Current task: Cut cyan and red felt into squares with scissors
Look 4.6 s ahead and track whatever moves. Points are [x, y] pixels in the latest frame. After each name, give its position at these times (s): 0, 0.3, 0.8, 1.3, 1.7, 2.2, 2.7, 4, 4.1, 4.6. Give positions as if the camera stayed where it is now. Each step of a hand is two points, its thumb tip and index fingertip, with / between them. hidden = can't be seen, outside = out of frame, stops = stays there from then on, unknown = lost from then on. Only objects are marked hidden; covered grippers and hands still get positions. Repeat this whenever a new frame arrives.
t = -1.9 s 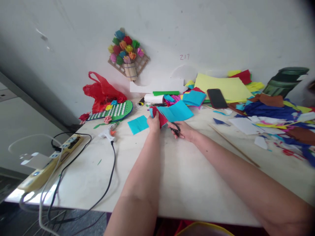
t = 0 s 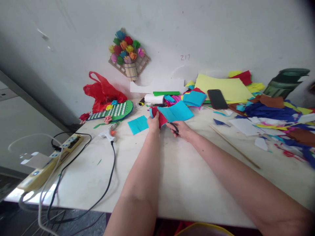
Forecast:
black-handled scissors: [170, 125] [170, 124] [169, 121] [168, 121] [167, 120] [167, 120] [168, 120] [166, 118] stops
right hand: [165, 125]/[170, 129] [165, 122]/[169, 127] [165, 120]/[168, 126] [163, 120]/[168, 125] [163, 119]/[169, 125] [163, 120]/[169, 125] [163, 122]/[169, 126] [163, 117]/[167, 123] stops

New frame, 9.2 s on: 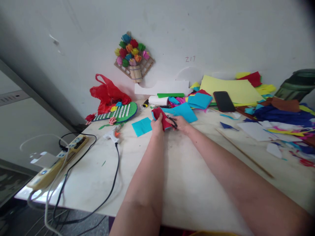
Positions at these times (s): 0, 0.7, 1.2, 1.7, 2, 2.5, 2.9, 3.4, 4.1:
black-handled scissors: [168, 117] [168, 115] [168, 115] [168, 115] [169, 115] [173, 112] [189, 98] [194, 120] [205, 125]
right hand: [165, 120]/[168, 124] [166, 116]/[165, 119] [166, 117]/[169, 122] [165, 118]/[170, 123] [167, 116]/[170, 122] [170, 113]/[170, 116] [184, 102]/[184, 103] [190, 121]/[196, 118] [185, 120]/[188, 120]

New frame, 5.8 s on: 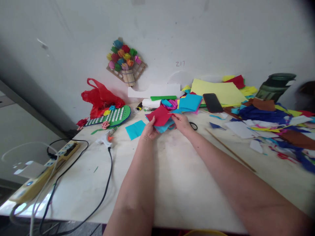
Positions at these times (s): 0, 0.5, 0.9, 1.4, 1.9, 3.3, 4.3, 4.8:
red felt square: [159, 116] [162, 115] [165, 115] [169, 117] [168, 115] [152, 117] stops
cyan felt square: [164, 127] [162, 127] [155, 113] [142, 120] [135, 128] stops
left hand: [156, 116]/[160, 116] [163, 125]/[162, 115] [160, 125]/[159, 117] [139, 122]/[140, 122] [134, 120]/[126, 119] [150, 118]/[149, 117] [148, 118]/[152, 116] [149, 120]/[152, 117]
right hand: [171, 116]/[167, 115] [174, 113]/[170, 111] [177, 113]/[173, 110] [178, 112]/[175, 111] [177, 112]/[174, 110] [169, 126]/[169, 127] [165, 130]/[163, 126] [171, 126]/[167, 128]

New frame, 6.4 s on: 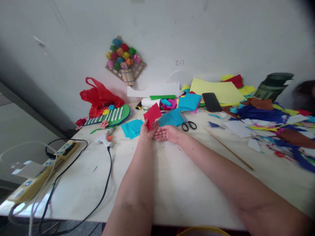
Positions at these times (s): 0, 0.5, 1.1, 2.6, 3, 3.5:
black-handled scissors: [187, 122] [187, 122] [187, 122] [187, 122] [182, 119] [193, 130]
red felt square: [153, 115] [158, 116] [177, 110] [166, 127] [168, 139] [168, 139]
left hand: [149, 119]/[152, 117] [153, 117]/[154, 114] [162, 120]/[161, 119] [152, 125]/[151, 122] [153, 127]/[154, 125] [153, 127]/[153, 124]

